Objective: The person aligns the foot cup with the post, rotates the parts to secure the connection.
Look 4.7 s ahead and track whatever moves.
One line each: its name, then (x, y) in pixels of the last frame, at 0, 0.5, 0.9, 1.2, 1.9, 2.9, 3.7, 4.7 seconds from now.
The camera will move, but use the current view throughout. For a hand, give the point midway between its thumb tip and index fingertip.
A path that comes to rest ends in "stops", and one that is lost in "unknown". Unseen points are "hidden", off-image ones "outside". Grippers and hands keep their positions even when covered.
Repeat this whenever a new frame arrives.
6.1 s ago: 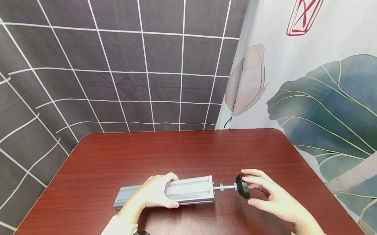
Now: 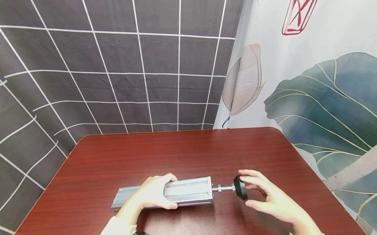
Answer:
right hand: (247, 192) (245, 186) (248, 186) (248, 192) (245, 187) (243, 188) (243, 183) (244, 193)

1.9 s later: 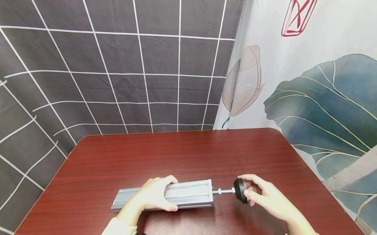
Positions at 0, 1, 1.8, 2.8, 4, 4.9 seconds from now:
right hand: (244, 187) (243, 188) (243, 184) (244, 194) (243, 195) (246, 191)

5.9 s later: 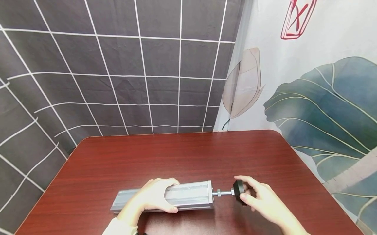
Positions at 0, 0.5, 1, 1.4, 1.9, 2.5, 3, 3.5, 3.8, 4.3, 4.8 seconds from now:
right hand: (240, 189) (243, 196) (242, 189) (245, 191) (244, 196) (245, 194) (244, 195) (245, 191) (244, 199) (243, 192) (243, 200)

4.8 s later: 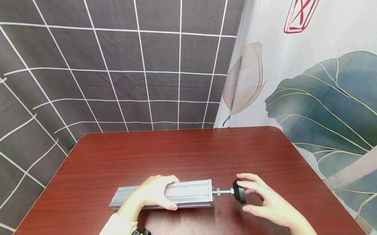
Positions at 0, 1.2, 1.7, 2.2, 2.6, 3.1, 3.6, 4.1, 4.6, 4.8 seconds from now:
right hand: (243, 197) (245, 197) (244, 189) (248, 192) (244, 195) (244, 190) (244, 196) (242, 189) (243, 185) (243, 184)

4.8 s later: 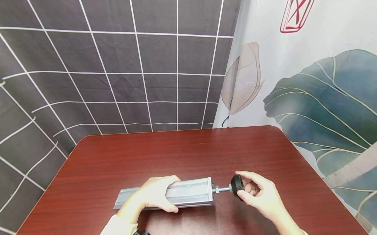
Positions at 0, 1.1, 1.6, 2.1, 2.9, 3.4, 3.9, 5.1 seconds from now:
right hand: (241, 184) (242, 194) (240, 186) (244, 199) (244, 189) (243, 198) (241, 190) (238, 193)

